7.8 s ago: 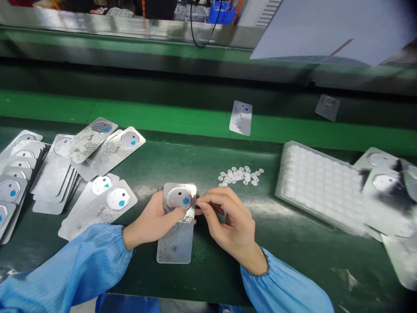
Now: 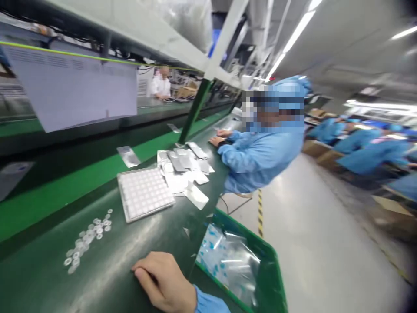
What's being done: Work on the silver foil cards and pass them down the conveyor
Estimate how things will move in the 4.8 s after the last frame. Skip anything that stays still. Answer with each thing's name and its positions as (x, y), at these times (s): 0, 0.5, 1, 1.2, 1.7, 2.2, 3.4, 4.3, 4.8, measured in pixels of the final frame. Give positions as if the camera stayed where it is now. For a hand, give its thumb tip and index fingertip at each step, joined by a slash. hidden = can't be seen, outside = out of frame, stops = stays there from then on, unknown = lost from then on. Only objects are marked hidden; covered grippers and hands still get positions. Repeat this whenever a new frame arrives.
right hand: (139, 272)/(133, 278) (137, 274)/(131, 280) outside outside outside outside outside outside outside

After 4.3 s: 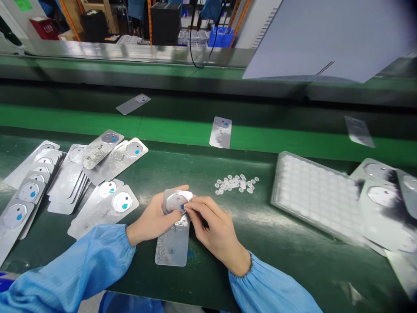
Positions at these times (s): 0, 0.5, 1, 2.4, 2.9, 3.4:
silver foil card: (173, 227) (174, 226) (178, 225) hidden hidden (182, 229)
left hand: (187, 213)/(188, 189) (188, 209)/(187, 186) (193, 206)/(186, 181) unknown
right hand: (190, 209)/(184, 209) (257, 235)/(255, 238) unknown

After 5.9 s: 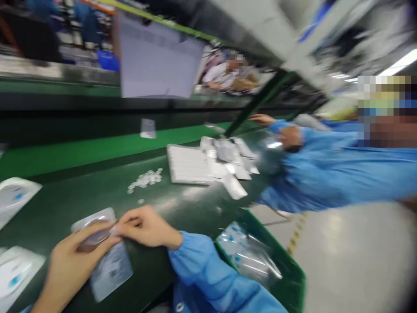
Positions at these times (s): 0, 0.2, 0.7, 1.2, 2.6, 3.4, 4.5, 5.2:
silver foil card: (103, 254) (81, 262) (72, 269) (67, 268) outside stops
silver foil card: (75, 150) (75, 150) (75, 150) (75, 150) outside (81, 252) (87, 256) (82, 251)
left hand: (118, 236)/(110, 226) (114, 240)/(108, 219) (114, 245)/(110, 217) (112, 244)/(103, 219) outside (98, 219)/(98, 232) (105, 235)/(108, 229) (100, 225)/(105, 215)
right hand: (109, 238)/(115, 238) (112, 232)/(120, 237) (106, 232)/(115, 238) (102, 232)/(115, 238) (94, 205)/(109, 215) (105, 226)/(106, 223) (105, 224)/(101, 228) unknown

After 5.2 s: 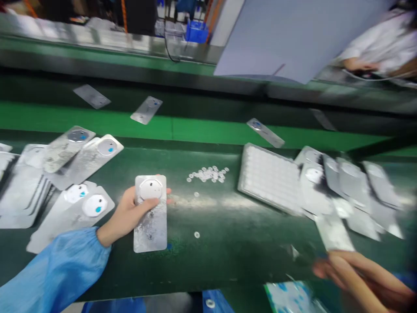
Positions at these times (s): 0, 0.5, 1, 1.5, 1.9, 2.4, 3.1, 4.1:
silver foil card: (150, 213) (154, 214) (153, 209) (172, 215) stops
small white ring: (197, 235) (197, 235) hidden hidden hidden hidden outside hidden
left hand: (165, 197)/(166, 188) (164, 198)/(165, 187) (162, 196)/(143, 166) (172, 278)/(180, 261) (160, 239)/(170, 215) (173, 266)/(184, 245) outside (224, 302)/(241, 301)

